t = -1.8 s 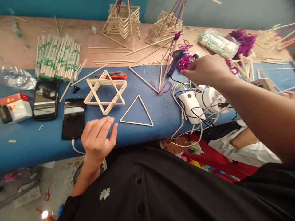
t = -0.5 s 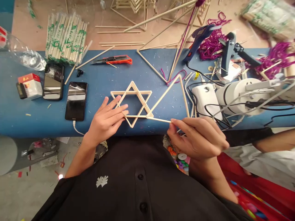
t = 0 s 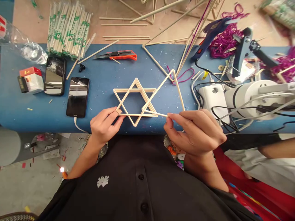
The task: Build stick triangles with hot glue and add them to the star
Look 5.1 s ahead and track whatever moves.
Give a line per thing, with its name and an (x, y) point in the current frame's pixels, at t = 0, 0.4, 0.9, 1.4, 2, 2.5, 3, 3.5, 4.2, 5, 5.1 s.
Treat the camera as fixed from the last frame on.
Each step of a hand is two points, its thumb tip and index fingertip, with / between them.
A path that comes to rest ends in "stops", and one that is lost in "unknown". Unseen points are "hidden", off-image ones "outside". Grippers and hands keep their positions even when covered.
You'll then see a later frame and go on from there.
wooden stick triangle: (168, 101) (164, 99) (144, 99) (143, 96) (143, 98) (143, 97) (143, 98) (143, 98) (143, 98) (142, 97) (141, 94)
layered wooden stick star: (136, 102) (142, 99) stops
left hand: (122, 115)/(122, 114) (141, 129)/(141, 125) (130, 115)/(121, 105) (131, 111)/(120, 100) (138, 114)/(130, 91) (137, 112)/(132, 92) (135, 112)/(133, 91) (135, 111)/(133, 90) (136, 111)/(133, 90) (134, 110)/(129, 87) (132, 108)/(126, 83)
right hand: (170, 117)/(168, 118) (165, 114)/(162, 117) (149, 111)/(151, 117) (159, 113)/(158, 106) (153, 112)/(157, 90) (152, 112)/(155, 90) (153, 110)/(155, 91) (152, 112)/(155, 91) (151, 112)/(154, 92) (152, 109)/(155, 88) (151, 108)/(154, 86)

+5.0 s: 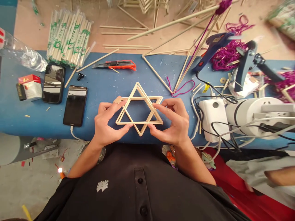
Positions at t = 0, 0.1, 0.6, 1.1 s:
wooden stick triangle: (139, 110) (138, 107) (110, 70) (107, 72)
left hand: (130, 121)/(126, 99) (129, 120)/(123, 97) (106, 88)/(82, 56) (110, 84)/(82, 55)
right hand: (149, 122)/(152, 103) (148, 121)/(150, 102) (127, 85)/(122, 66) (122, 79)/(118, 66)

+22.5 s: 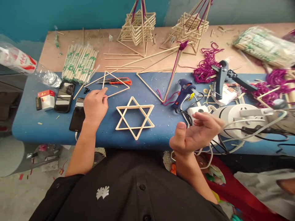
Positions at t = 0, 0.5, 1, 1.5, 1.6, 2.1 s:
wooden stick triangle: (112, 87) (122, 98) (136, 116) stops
left hand: (104, 97)/(108, 88) (106, 112)/(108, 95) (118, 129)/(128, 118) (123, 128)/(116, 112) (124, 127)/(111, 111) (122, 128)/(102, 108)
right hand: (177, 125)/(193, 114) (143, 121)/(148, 108) (144, 129)/(146, 123) (144, 130)/(148, 122) (144, 130)/(151, 121) (142, 131)/(156, 119)

